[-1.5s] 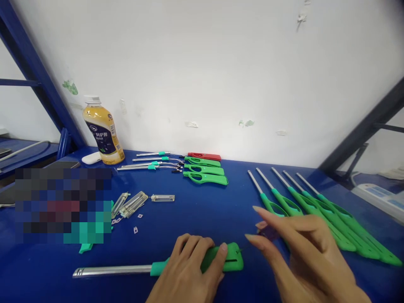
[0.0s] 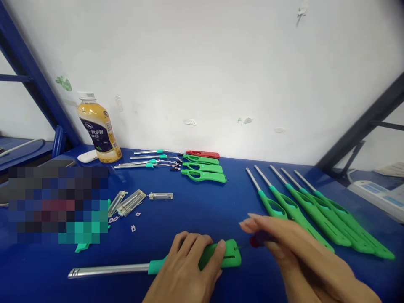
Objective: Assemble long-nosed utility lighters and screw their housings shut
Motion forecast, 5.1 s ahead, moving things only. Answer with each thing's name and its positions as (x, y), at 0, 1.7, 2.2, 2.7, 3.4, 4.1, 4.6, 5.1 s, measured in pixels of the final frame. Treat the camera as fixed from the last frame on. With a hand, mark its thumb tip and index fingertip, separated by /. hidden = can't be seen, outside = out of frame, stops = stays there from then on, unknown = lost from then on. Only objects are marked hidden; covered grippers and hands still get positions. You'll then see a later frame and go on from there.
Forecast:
assembled green utility lighter: (168, 264) (268, 222) (267, 218) stops
small red and blue screwdriver: (256, 241) hidden hidden (246, 222) (257, 220) stops
green lighter housing half: (205, 176) (205, 176) (206, 177) (208, 178) (203, 215) (207, 232) (208, 232) (210, 247)
green lighter housing half: (204, 173) (204, 173) (207, 175) (211, 177) (201, 185) (194, 185) stops
metal nozzle tube with teal collar and wires: (148, 165) (148, 165) (148, 165) (148, 165) (148, 165) (140, 164) (142, 187) (146, 235)
left hand: (216, 259)/(224, 243) (298, 275)/(299, 261) unknown

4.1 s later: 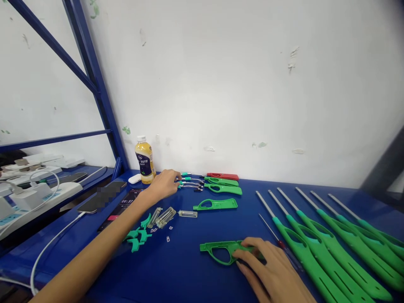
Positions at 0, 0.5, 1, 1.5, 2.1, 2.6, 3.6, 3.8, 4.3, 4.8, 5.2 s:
green lighter housing half: (230, 250) (232, 251) (234, 264) (234, 268) (238, 270) stops
metal nozzle tube with teal collar and wires: (172, 184) (176, 203) (183, 238) (188, 255) (196, 259) (197, 259) (196, 260) (196, 260) stops
right hand: (244, 275)/(233, 256) (246, 263)/(238, 251) (249, 278)/(236, 273) (250, 282)/(240, 284) (249, 284)/(243, 277) (250, 277)/(245, 277) (250, 273)/(246, 279) (250, 273)/(246, 278) (249, 275)/(246, 280) stops

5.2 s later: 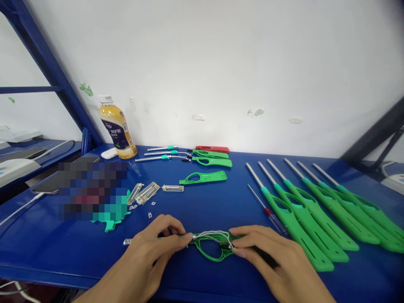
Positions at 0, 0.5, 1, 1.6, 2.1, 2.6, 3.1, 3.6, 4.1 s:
left hand: (177, 236)/(191, 246) (170, 239)/(192, 244) (164, 237)/(195, 238) (162, 241)/(196, 235) (155, 245)/(195, 232) (155, 248)/(196, 235) (151, 249)/(197, 230) (160, 244)/(193, 229) (167, 239)/(197, 225)
right hand: (237, 246)/(232, 250) (237, 244)/(233, 248) (237, 243)/(232, 247) (238, 242)/(233, 249) (238, 243)/(233, 250) (237, 242)/(232, 248) (240, 241)/(234, 248) (238, 243)/(232, 245) (239, 244)/(231, 241)

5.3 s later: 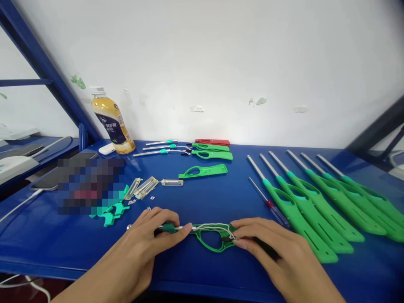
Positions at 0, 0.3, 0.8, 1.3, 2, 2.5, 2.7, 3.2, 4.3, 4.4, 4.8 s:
teal plastic trigger: hidden hidden hidden hidden hidden (105, 209) (109, 209) (136, 205) (220, 242) stops
left hand: (150, 235)/(195, 226) (145, 238)/(196, 223) (148, 240)/(196, 223) (175, 232)/(198, 223) (146, 195)/(153, 190) (121, 201)/(125, 199) (120, 207)/(123, 201) (139, 209)/(140, 199) (198, 233)/(217, 237) (200, 234)/(218, 238) (205, 230)/(217, 241)

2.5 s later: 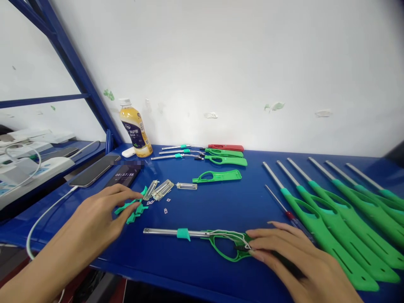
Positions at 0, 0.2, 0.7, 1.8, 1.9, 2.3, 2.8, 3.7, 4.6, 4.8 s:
teal plastic trigger: (128, 207) (131, 207) (156, 205) (234, 250) (235, 250) (235, 251) (234, 250) (234, 244) stops
left hand: (142, 200)/(144, 199) (141, 206)/(142, 200) (159, 209)/(159, 200) (213, 238)/(233, 244) (216, 239)/(233, 245) (220, 236)/(233, 248) (219, 232)/(232, 247) (217, 232)/(230, 239) (204, 229)/(231, 234) (203, 230)/(233, 234)
right hand: (258, 249)/(249, 249) (260, 249)/(252, 247) (261, 245)/(252, 247) (258, 243)/(251, 250) (258, 243)/(250, 251) (261, 242)/(251, 247) (250, 236)/(244, 248) (249, 226)/(240, 226) (259, 244)/(249, 248) (260, 244)/(250, 250)

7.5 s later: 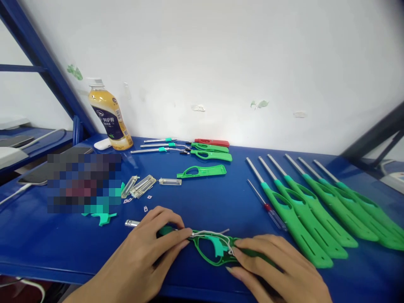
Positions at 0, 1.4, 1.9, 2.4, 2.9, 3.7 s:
green lighter housing half: (230, 250) (228, 259) stops
clear plastic fuel tank: (170, 181) (170, 181) (168, 183) (184, 179) (214, 195) (205, 189)
tiny silver valve clip: hidden (144, 211) (147, 207) (150, 198) (180, 177) (180, 176)
left hand: (180, 234)/(197, 235) (130, 184)/(138, 182) (145, 209)/(149, 208) (149, 196)/(150, 205) (182, 172)/(183, 178) (182, 168)/(186, 175)
right hand: (237, 261)/(233, 256) (226, 263)/(212, 222) (166, 190)/(169, 179) (188, 184)/(182, 178) (206, 195)/(202, 197) (196, 188)/(186, 191)

